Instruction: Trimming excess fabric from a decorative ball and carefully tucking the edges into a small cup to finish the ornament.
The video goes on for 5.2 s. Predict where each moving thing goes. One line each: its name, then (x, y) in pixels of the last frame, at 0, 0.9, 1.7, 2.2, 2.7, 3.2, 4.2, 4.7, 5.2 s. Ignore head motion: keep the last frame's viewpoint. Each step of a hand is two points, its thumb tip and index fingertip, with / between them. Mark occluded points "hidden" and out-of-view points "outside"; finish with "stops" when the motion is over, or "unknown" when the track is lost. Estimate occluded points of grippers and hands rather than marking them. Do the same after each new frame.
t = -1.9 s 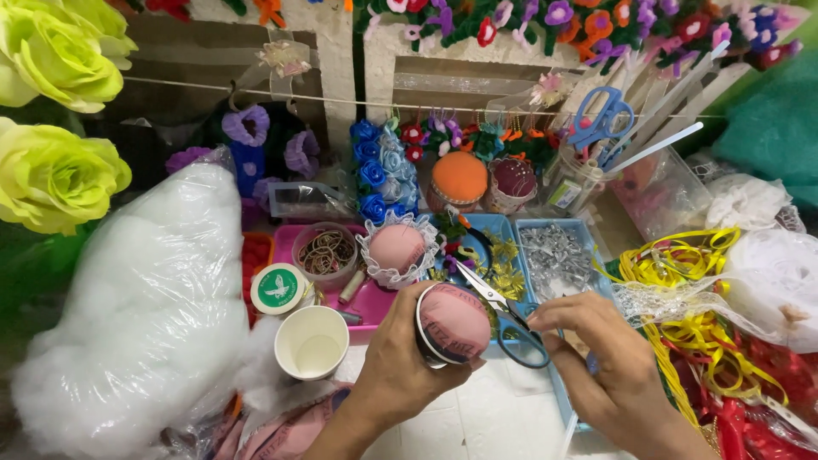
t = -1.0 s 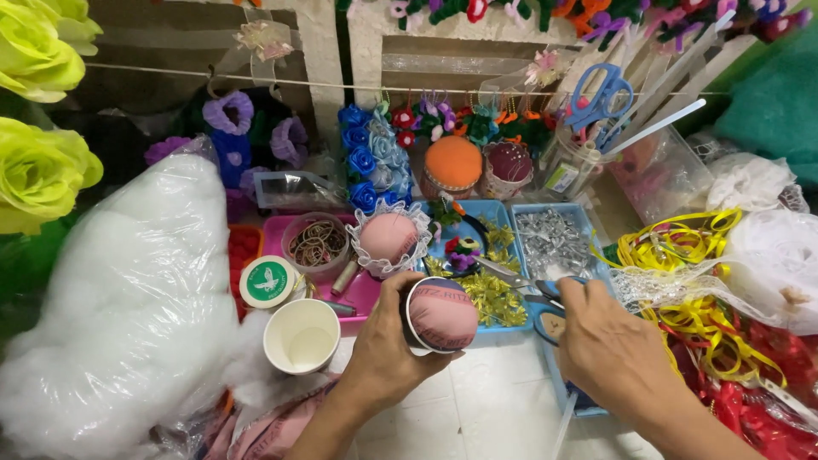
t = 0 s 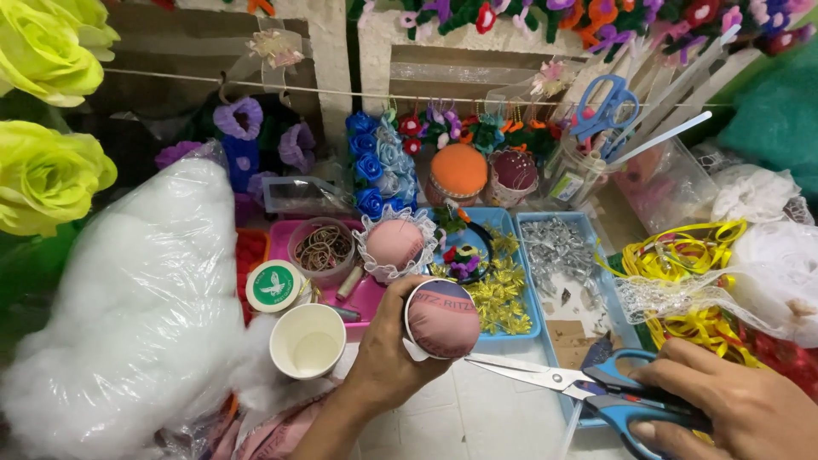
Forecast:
pink fabric ball in a paper cup: (441, 319) (444, 324) (434, 315) (442, 323) (436, 316) (441, 326) (443, 332) (443, 333) (449, 341)
scissors with blue and black handles: (588, 386) (584, 373) (593, 379) (575, 375) (580, 377) (575, 376) (597, 373) (594, 383) (581, 369)
left hand: (459, 355)/(427, 280) (462, 356)/(435, 287) (455, 350)/(417, 277) (458, 353)/(430, 288) (452, 349)/(419, 281) (462, 357)/(429, 287) (460, 371)/(438, 292) (459, 373)/(435, 292) (459, 378)/(443, 300)
right hand: (635, 421)/(627, 378) (634, 410)/(623, 366) (659, 416)/(652, 370) (622, 411)/(618, 356) (637, 415)/(630, 353) (626, 418)/(616, 356) (653, 402)/(634, 348) (658, 409)/(633, 354) (639, 392)/(621, 331)

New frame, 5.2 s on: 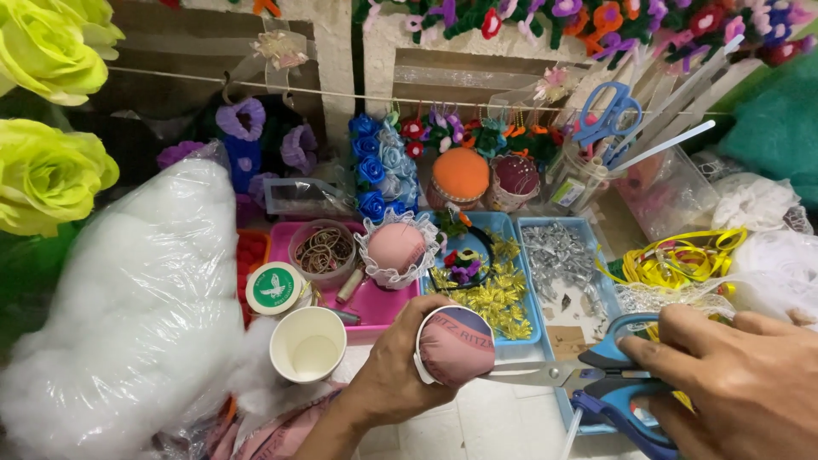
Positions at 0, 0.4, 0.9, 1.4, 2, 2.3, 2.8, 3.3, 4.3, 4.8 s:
pink fabric ball in a paper cup: (454, 345) (445, 336) (445, 340) (446, 346) (451, 349) (453, 360) (447, 353) (447, 351) (436, 406) (429, 394)
scissors with blue and black handles: (585, 374) (600, 373) (607, 370) (605, 377) (606, 378) (591, 382) (580, 378) (594, 385) (652, 434) (589, 418)
left hand: (464, 382)/(448, 303) (460, 377)/(439, 295) (468, 385)/(443, 298) (455, 396)/(446, 302) (452, 400)/(451, 311) (466, 426)/(461, 318) (462, 410)/(454, 315) (458, 400)/(454, 312) (425, 449)/(450, 366) (448, 455)/(418, 350)
right hand: (643, 399)/(625, 338) (666, 388)/(648, 333) (660, 399)/(648, 341) (663, 398)/(639, 340) (668, 396)/(638, 341) (646, 398)/(612, 345) (636, 394)/(615, 336) (658, 408)/(634, 350) outside/(701, 424) outside/(613, 431)

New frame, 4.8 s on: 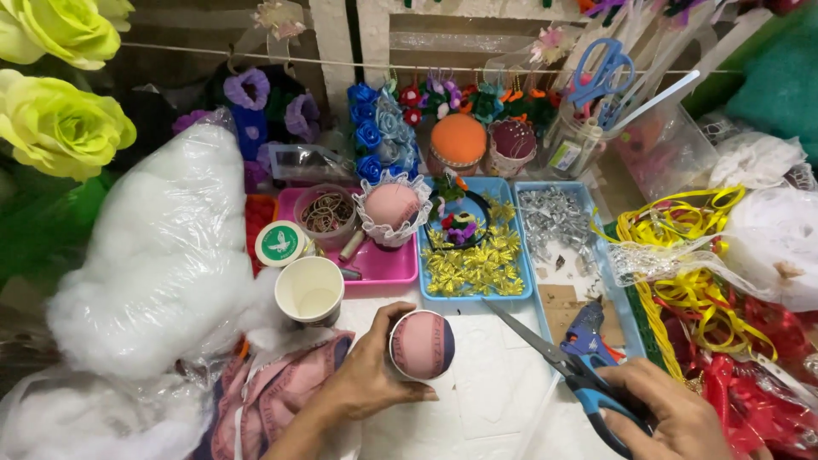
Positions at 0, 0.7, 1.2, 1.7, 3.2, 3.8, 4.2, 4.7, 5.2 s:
scissors with blue and black handles: (574, 371) (559, 377) (563, 380) (555, 401) (538, 374) (522, 383) (546, 393) (520, 378) (508, 378)
left hand: (435, 396)/(412, 307) (422, 386)/(399, 295) (415, 392)/(413, 284) (422, 392)/(412, 284) (436, 390)/(422, 289) (434, 384)/(426, 303) (429, 383)/(422, 300) (436, 382)/(424, 303) (426, 348)/(424, 301)
right hand: (602, 414)/(596, 382) (583, 411)/(575, 394) (586, 417)/(582, 391) (583, 436)/(576, 404) (583, 397)/(573, 354) (578, 402)/(568, 361) (604, 422)/(591, 366) (574, 397)/(564, 352) (564, 376)/(554, 349)

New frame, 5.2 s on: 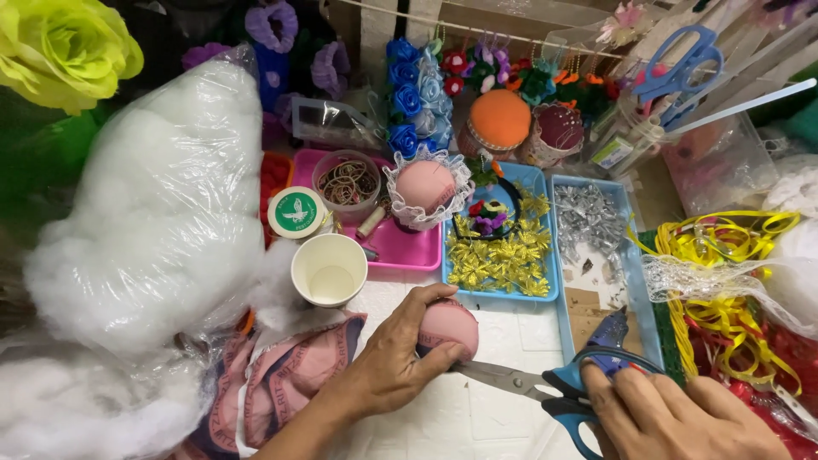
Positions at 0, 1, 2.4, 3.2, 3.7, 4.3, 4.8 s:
pink fabric ball in a paper cup: (446, 332) (439, 337) (449, 364) (460, 376) (458, 361) (422, 327) (422, 316)
scissors with blue and black handles: (546, 390) (572, 254) (530, 247) stops
left hand: (457, 346)/(454, 292) (465, 394)/(453, 319) (434, 408)/(457, 313) (469, 409)/(467, 339) (462, 393)/(463, 330) (442, 332)/(424, 281) (445, 343)/(411, 266)
right hand: (604, 393)/(595, 363) (576, 281)/(603, 285) (481, 356)/(473, 321) (463, 421)/(466, 355) (475, 383)/(466, 331) (409, 343)/(399, 300) (415, 321)/(400, 271)

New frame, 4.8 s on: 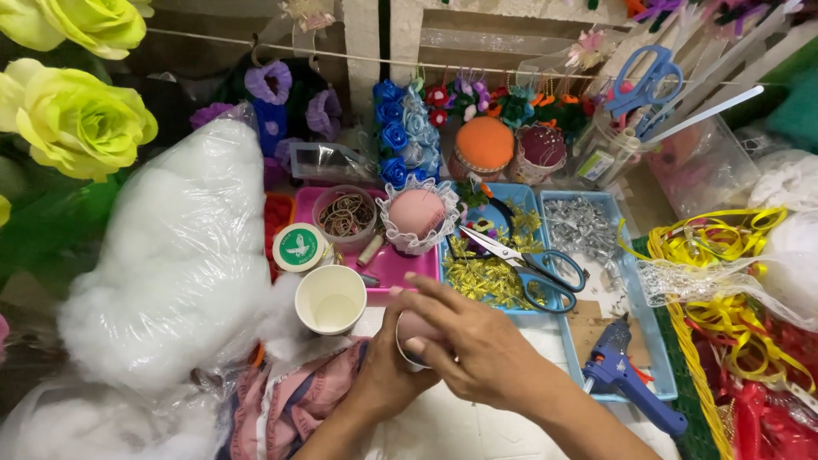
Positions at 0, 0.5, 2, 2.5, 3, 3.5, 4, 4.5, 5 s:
pink fabric ball in a paper cup: (421, 337) (431, 333) (428, 332) (431, 332) (434, 337) (428, 331) (429, 334) (435, 335) (465, 344)
left hand: (447, 362)/(410, 289) (450, 380)/(405, 308) (450, 359)/(414, 302) (454, 355)/(421, 306) (457, 362)/(428, 305) (448, 350)/(424, 296) (452, 353)/(422, 308) (450, 368)/(439, 300) (469, 368)/(467, 305)
right hand: (411, 342)/(395, 295) (463, 354)/(456, 308) (448, 351)/(441, 297) (448, 344)/(441, 304) (445, 335)/(432, 309) (477, 317)/(454, 282) (462, 346)/(448, 314) (469, 367)/(468, 305) (462, 397)/(465, 312)

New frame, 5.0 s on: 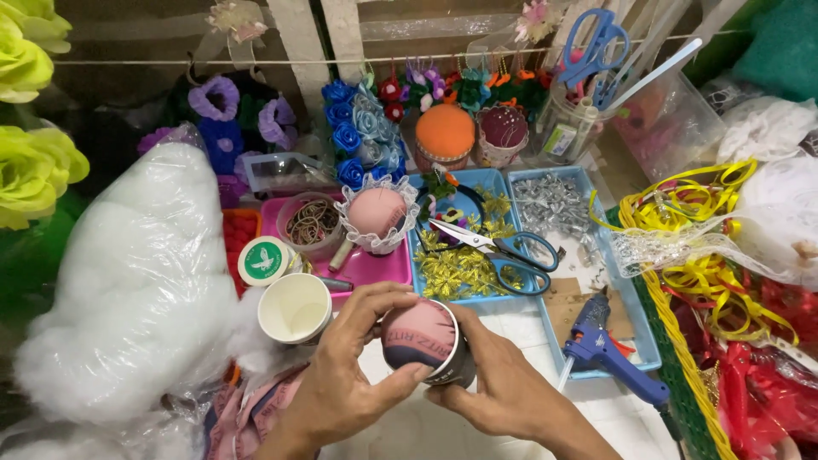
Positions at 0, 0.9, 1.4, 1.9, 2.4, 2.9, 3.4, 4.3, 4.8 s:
pink fabric ball in a paper cup: (426, 341) (432, 294) (432, 302) (438, 302) (433, 288) (437, 286) (424, 273) (421, 300) (412, 303)
left hand: (424, 366)/(419, 302) (405, 284)/(408, 290) (421, 289)/(414, 298) (425, 284)/(426, 297) (413, 291)/(418, 281) (448, 323)/(441, 279) (416, 281)/(417, 278) (451, 353)/(423, 258) (440, 349)/(405, 268)
right hand: (431, 393)/(430, 308) (442, 330)/(440, 268) (426, 341)/(428, 282) (424, 337)/(429, 281) (430, 332)/(433, 263) (447, 324)/(438, 263) (423, 319)/(429, 251) (448, 322)/(428, 264) (438, 301)/(423, 273)

